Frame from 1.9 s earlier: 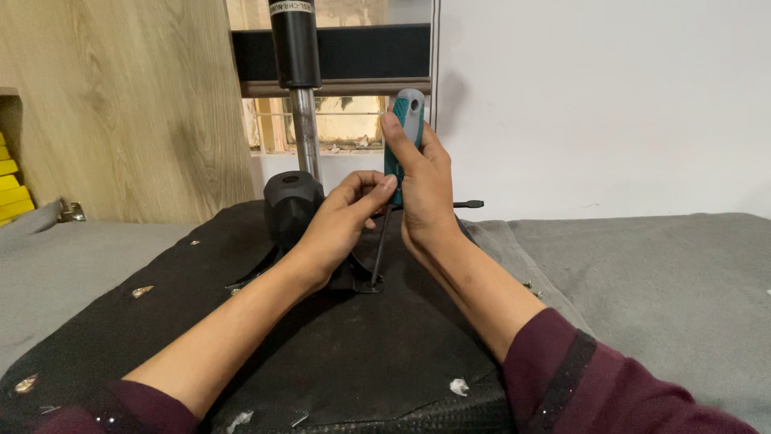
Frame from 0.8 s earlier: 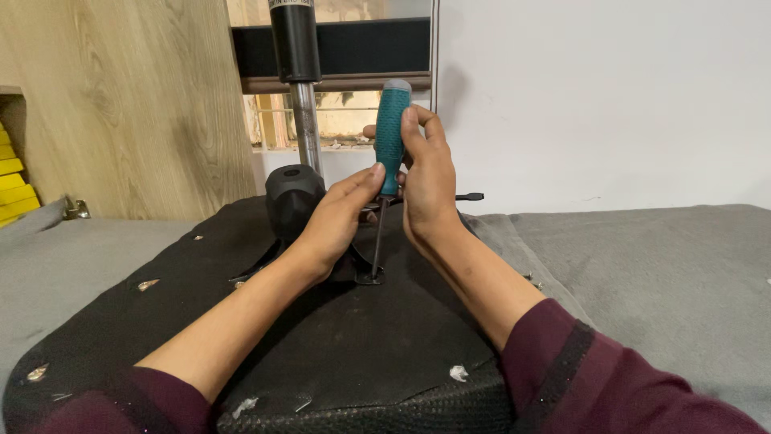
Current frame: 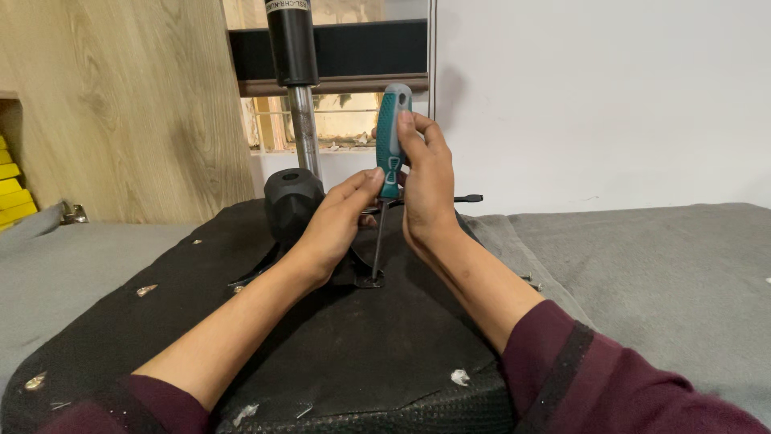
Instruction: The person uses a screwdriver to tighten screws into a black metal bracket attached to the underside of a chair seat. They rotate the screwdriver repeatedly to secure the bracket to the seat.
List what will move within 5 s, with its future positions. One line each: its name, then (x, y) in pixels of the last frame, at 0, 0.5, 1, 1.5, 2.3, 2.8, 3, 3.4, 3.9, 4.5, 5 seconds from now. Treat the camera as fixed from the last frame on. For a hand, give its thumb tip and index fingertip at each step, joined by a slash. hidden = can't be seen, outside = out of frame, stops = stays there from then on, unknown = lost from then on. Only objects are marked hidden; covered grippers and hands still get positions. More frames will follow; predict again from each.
teal and grey screwdriver: (389, 166) (386, 165) (387, 166) (381, 166) (384, 165) (398, 170) (383, 168) (384, 173) (418, 188) (417, 215) (407, 191)
left hand: (377, 173)/(399, 180) (386, 178)/(399, 186) (376, 170)/(397, 176) (373, 171)/(398, 184) (372, 165)/(396, 181) (370, 160)/(396, 169) (346, 132)/(372, 150) (244, 171)/(284, 182) (219, 291)/(196, 261) (128, 285)/(127, 283) (138, 292)/(131, 279)
right hand: (405, 119)/(393, 124) (395, 112)/(377, 128) (386, 118)/(385, 114) (401, 118)/(383, 120) (405, 113)/(391, 112) (391, 116)/(384, 124) (368, 121)/(373, 149) (347, 187)/(365, 212) (381, 197)/(375, 232) (391, 200)/(368, 251) (374, 203)/(377, 218)

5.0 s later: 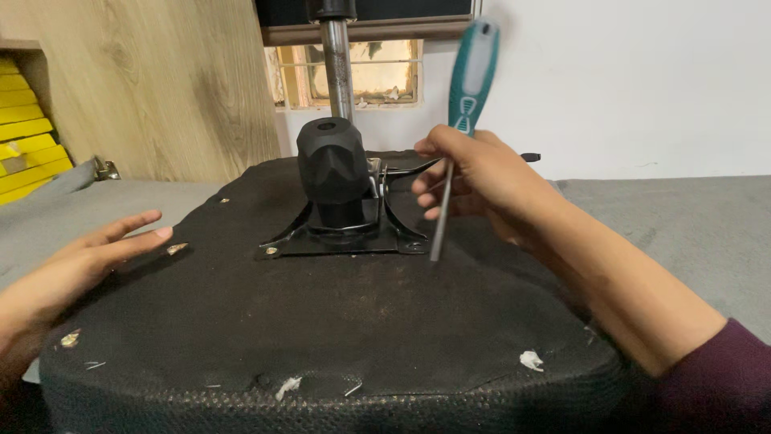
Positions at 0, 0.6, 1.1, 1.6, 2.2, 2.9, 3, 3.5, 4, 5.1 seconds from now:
teal and grey screwdriver: (463, 123) (357, 50) (287, 119) (301, 132) (307, 130) (312, 128) stops
left hand: (166, 235)/(159, 223) (179, 237)/(176, 238) (281, 145)/(322, 151) (302, 169)/(316, 142) (301, 173)/(309, 142) (308, 174)/(317, 160) (303, 171)/(319, 166) (307, 177)/(314, 167) (304, 174)/(319, 171) (300, 173)/(323, 173)
right hand: (424, 136)/(423, 158) (347, 2)/(340, 35) (274, 110)/(299, 33) (293, 126)/(293, 11) (281, 95)/(301, 14) (307, 45)/(305, 2) (315, 39)/outside (313, 27)/(296, 2) (304, 27)/(293, 1) (307, 41)/outside

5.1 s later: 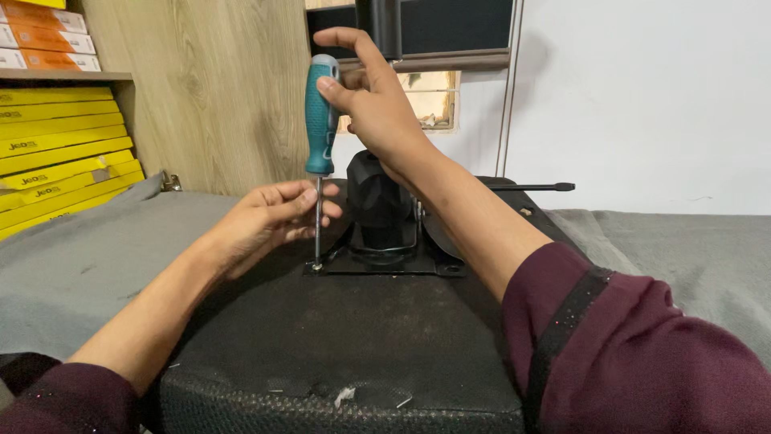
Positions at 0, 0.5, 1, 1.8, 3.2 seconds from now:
right hand: (316, 81)/(315, 49) (321, 69)/(314, 44) (314, 82)/(312, 38) (313, 76)/(313, 34) (316, 71)/(319, 30)

